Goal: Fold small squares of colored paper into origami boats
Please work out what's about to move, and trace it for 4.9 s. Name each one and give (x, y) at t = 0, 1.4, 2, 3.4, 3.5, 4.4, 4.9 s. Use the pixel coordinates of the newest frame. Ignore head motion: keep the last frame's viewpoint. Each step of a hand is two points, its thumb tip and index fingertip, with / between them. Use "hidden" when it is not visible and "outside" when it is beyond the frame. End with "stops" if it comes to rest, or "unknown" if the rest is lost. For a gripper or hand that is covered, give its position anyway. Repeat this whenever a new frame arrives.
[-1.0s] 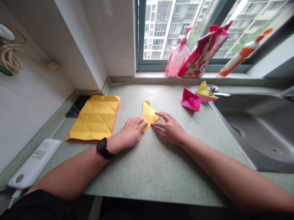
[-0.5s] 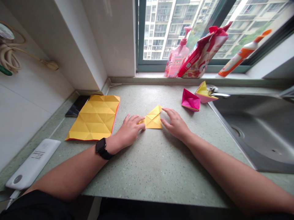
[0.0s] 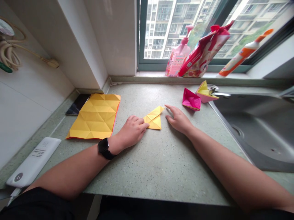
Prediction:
small folded yellow origami paper: (153, 119) (144, 127) (147, 127) (148, 128) (148, 128) (148, 129) (151, 125)
left hand: (145, 130)/(148, 128) (153, 140)/(156, 129) (152, 138)/(157, 131) (151, 137)/(155, 130) (151, 137)/(155, 128) (151, 142)/(153, 128) (149, 136)/(150, 126)
right hand: (166, 116)/(162, 106) (158, 122)/(156, 125) (156, 127)/(154, 131) (158, 123)/(156, 126) (157, 124)/(155, 127) (159, 121)/(157, 124) (162, 118)/(159, 117)

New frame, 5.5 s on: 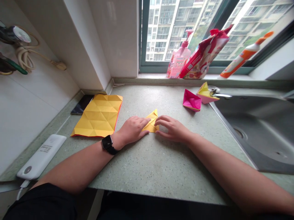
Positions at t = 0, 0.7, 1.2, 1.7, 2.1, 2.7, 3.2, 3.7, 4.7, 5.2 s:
left hand: (149, 132)/(150, 121) (145, 125)/(151, 122) (145, 123)/(146, 125) (148, 123)/(145, 124) (147, 124)/(146, 123) (143, 121)/(145, 121) (139, 123)/(143, 121) (143, 126)/(155, 124) (157, 150)/(162, 135) (157, 152)/(162, 135)
right hand: (156, 131)/(154, 127) (163, 127)/(153, 125) (165, 123)/(155, 116) (151, 134)/(149, 117) (157, 124)/(153, 124) (163, 122)/(157, 118) (164, 121)/(157, 118) (164, 124)/(156, 121) (161, 126)/(159, 129) (155, 122)/(151, 123)

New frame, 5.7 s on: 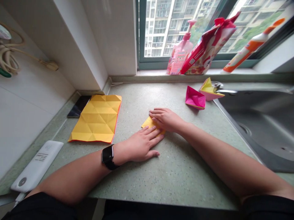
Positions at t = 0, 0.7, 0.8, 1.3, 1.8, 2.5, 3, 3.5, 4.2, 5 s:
small folded yellow origami paper: (151, 123) (150, 121) (150, 121) (153, 124) (155, 124) (158, 125) (157, 126) (157, 125) (157, 125) (157, 128)
left hand: (161, 155)/(164, 136) (160, 155)/(165, 138) (160, 155)/(165, 137) (161, 155)/(165, 137) (158, 156)/(164, 139) (156, 137)/(157, 128) (155, 132)/(156, 117) (155, 131)/(154, 117) (155, 134)/(157, 133) (150, 128)/(151, 128)
right hand: (152, 119)/(148, 118) (146, 127)/(141, 126) (147, 125)/(142, 125) (153, 121)/(150, 115) (158, 126)/(153, 115) (160, 134)/(153, 115) (159, 134)/(153, 115) (159, 133)/(155, 116) (161, 125)/(156, 120) (162, 126)/(159, 127)

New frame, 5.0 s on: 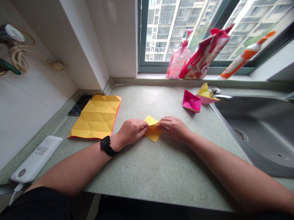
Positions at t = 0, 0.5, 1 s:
left hand: (146, 128)/(148, 129) (144, 124)/(148, 122) (144, 124)/(147, 119)
right hand: (159, 126)/(156, 128) (159, 124)/(159, 126) (159, 123)/(157, 119)

